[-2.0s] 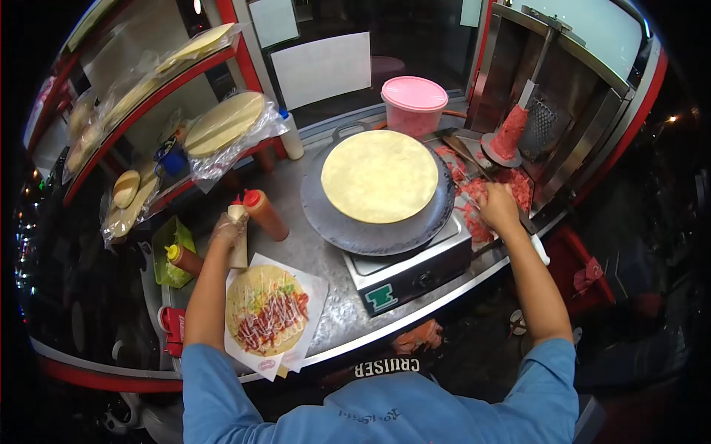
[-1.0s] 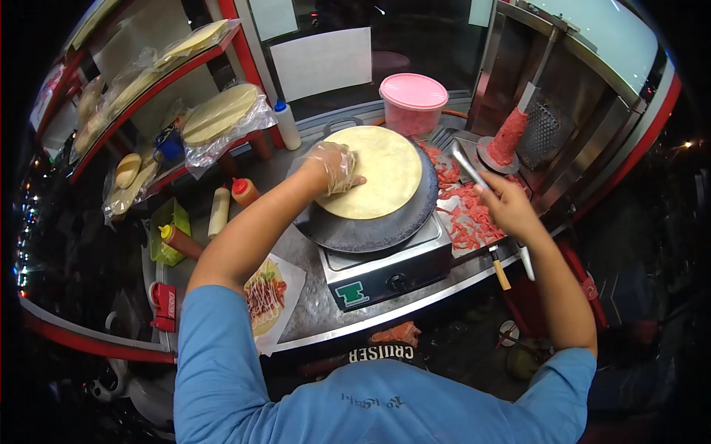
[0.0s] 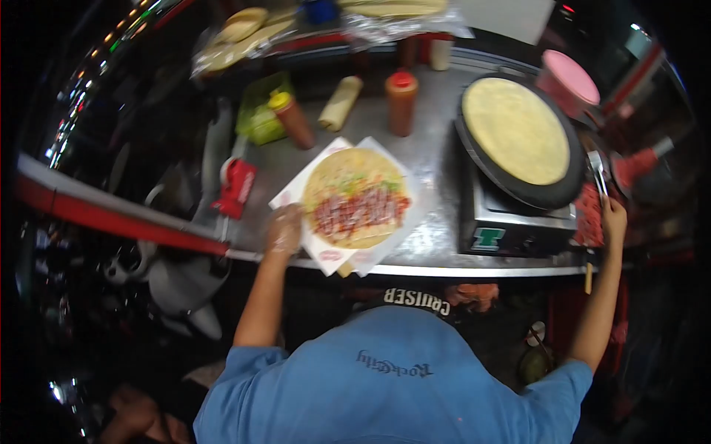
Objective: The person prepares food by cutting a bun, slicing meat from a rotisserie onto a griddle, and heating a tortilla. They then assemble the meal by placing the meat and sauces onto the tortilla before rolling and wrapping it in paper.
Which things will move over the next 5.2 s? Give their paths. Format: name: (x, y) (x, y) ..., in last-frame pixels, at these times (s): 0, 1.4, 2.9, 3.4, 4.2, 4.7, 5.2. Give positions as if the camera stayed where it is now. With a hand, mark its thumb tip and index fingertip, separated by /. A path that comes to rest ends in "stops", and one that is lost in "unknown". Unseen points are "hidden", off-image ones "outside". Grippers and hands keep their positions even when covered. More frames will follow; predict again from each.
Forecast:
tortilla filled with meat and sauces: (355, 199) (355, 189) (355, 224) (343, 220) hidden hidden hidden
printed white wrapping paper: (383, 228) (383, 228) (383, 228) (383, 228) (356, 202) (359, 196) (350, 192)
left hand: (292, 207)/(293, 210) (320, 215)/(320, 207) (322, 240)/(337, 217) (308, 236)/(321, 224) (335, 201)/(331, 204) (345, 204)/(338, 180) (313, 200)/(300, 181)
right hand: (602, 192)/(600, 198) (338, 144)/(343, 134) (320, 256)/(316, 250) (329, 238)/(327, 235) (335, 191)/(333, 180) (351, 195)/(350, 182) (349, 192)/(348, 186)

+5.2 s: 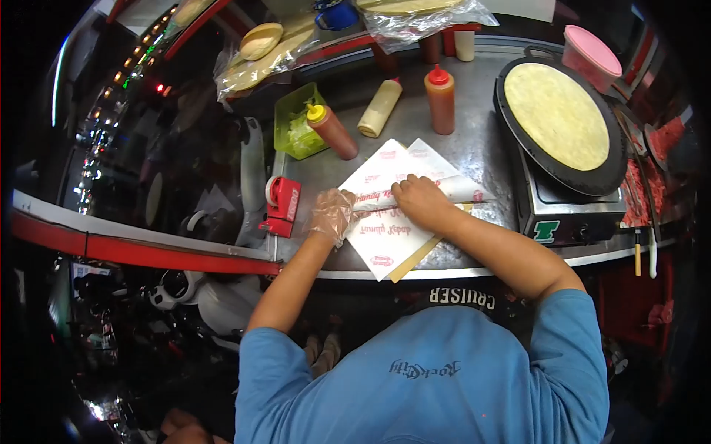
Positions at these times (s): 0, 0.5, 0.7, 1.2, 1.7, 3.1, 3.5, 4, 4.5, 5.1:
printed white wrapping paper: (400, 196) (405, 235) (400, 235) (394, 209) (389, 192) (397, 192) (396, 189) (391, 192) (391, 181) (413, 185)
left hand: (365, 209)/(349, 191) (347, 253)/(344, 244) (362, 259)/(357, 237) (355, 217)/(357, 205) (372, 229)/(369, 212) (371, 233)/(377, 213) (373, 231)/(373, 206) (383, 238)/(377, 215) (376, 224)/(368, 195) (400, 222)/(388, 190)
right hand: (403, 198)/(401, 192) (399, 245)/(384, 230) (399, 241)/(383, 224) (387, 218)/(384, 209) (283, 233)/(283, 214) (407, 216)/(413, 225) (384, 211)/(415, 222) (260, 203)/(261, 207) (341, 199)/(343, 198) (411, 195)/(424, 208)

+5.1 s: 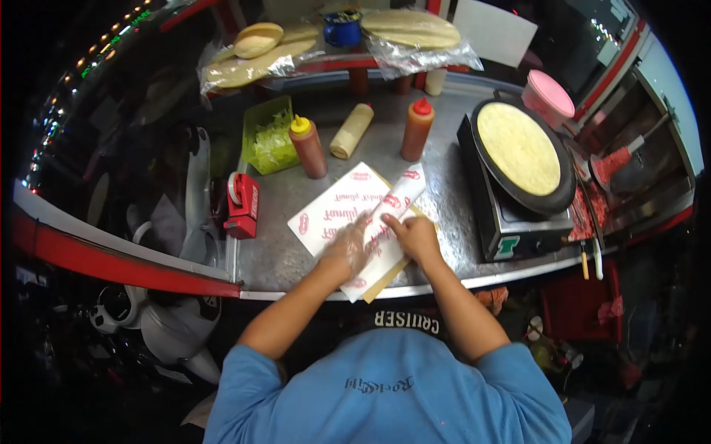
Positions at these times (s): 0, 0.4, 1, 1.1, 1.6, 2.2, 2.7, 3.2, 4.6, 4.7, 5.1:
printed white wrapping paper: (391, 206) (365, 201) (371, 209) (368, 227) (372, 208) (365, 215) (375, 207) (381, 118) stops
printed white wrapping paper: hidden hidden hidden hidden hidden hidden (341, 229) (365, 234) (398, 228) stops
left hand: (376, 242)/(363, 210) (362, 232)/(339, 192) (355, 216)/(348, 212) (359, 255)/(354, 251) (357, 263)/(353, 260) (355, 247)/(350, 254) (340, 240)/(339, 241) (325, 242)/(308, 223) (384, 221)/(379, 198) (386, 217)/(379, 192) (399, 231)/(386, 192)
right hand: (387, 216)/(397, 229) (346, 224)/(352, 191) (384, 217)/(391, 220) (386, 252)/(394, 253) (221, 212)/(226, 220) (355, 230)/(354, 222) (375, 206)/(376, 179) (411, 223)/(421, 208) (385, 231)/(391, 199) (394, 206)/(408, 177) (388, 144)/(411, 127)

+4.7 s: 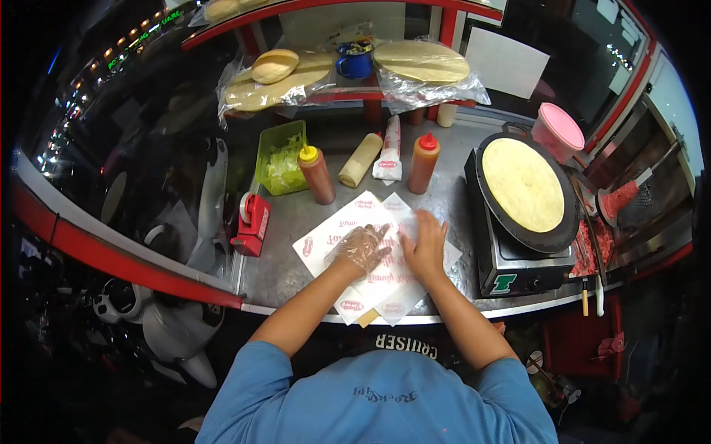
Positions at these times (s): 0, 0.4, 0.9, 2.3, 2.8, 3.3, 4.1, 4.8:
mayonnaise squeeze bottle: (361, 160) (361, 160) (361, 160) (410, 291) (481, 343) (450, 370) (429, 178) (429, 183)
small red bottle cap: hidden hidden hidden (444, 271) (506, 335) (479, 363) (445, 286) (444, 290)
metal tongs: hidden hidden hidden (581, 246) (581, 246) (581, 246) (587, 229) (591, 215)
red-capped orange sauce bottle: (423, 164) (414, 170) (385, 183) stops
left hand: (388, 247)/(383, 222) (399, 261)/(389, 223) (365, 259)/(374, 259) (428, 319)/(428, 272) (481, 386)/(502, 340) (447, 400)/(465, 373) (451, 191)/(425, 162) (444, 201)/(415, 171)
right hand: (396, 237)/(412, 209) (393, 177)/(418, 160) (388, 231)/(404, 211) (444, 282)/(469, 270) (539, 365)/(545, 334) (515, 373)/(507, 356) (460, 289)/(471, 273) (599, 227)/(599, 229)

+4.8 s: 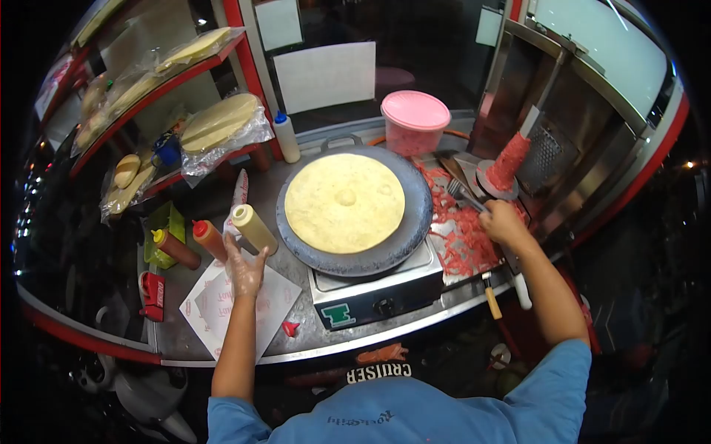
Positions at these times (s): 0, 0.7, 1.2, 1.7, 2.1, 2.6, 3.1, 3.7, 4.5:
metal tongs: (469, 198) (409, 128) (437, 152) (429, 155) (383, 182) (453, 183) (415, 187) (424, 177) (358, 202)
plain pale tortilla: (344, 202) (336, 184) (364, 192) (364, 192) (364, 192) (364, 192) (368, 197) (371, 196) (339, 214)
left hand: (264, 246)/(227, 228) (322, 216)/(322, 195) (318, 404)/(322, 392) (305, 405)/(312, 393) (298, 408)/(304, 396) (288, 405)/(293, 393) (304, 395)/(305, 385) (283, 406)/(279, 405) (281, 405)/(280, 403)
right hand: (478, 209)/(483, 211) (434, 130)/(440, 146) (448, 170)/(455, 167) (436, 177)/(441, 173) (396, 212)/(405, 206) (460, 204)/(466, 200) (431, 192)/(438, 183) (431, 198)/(438, 192) (380, 230)/(386, 216)

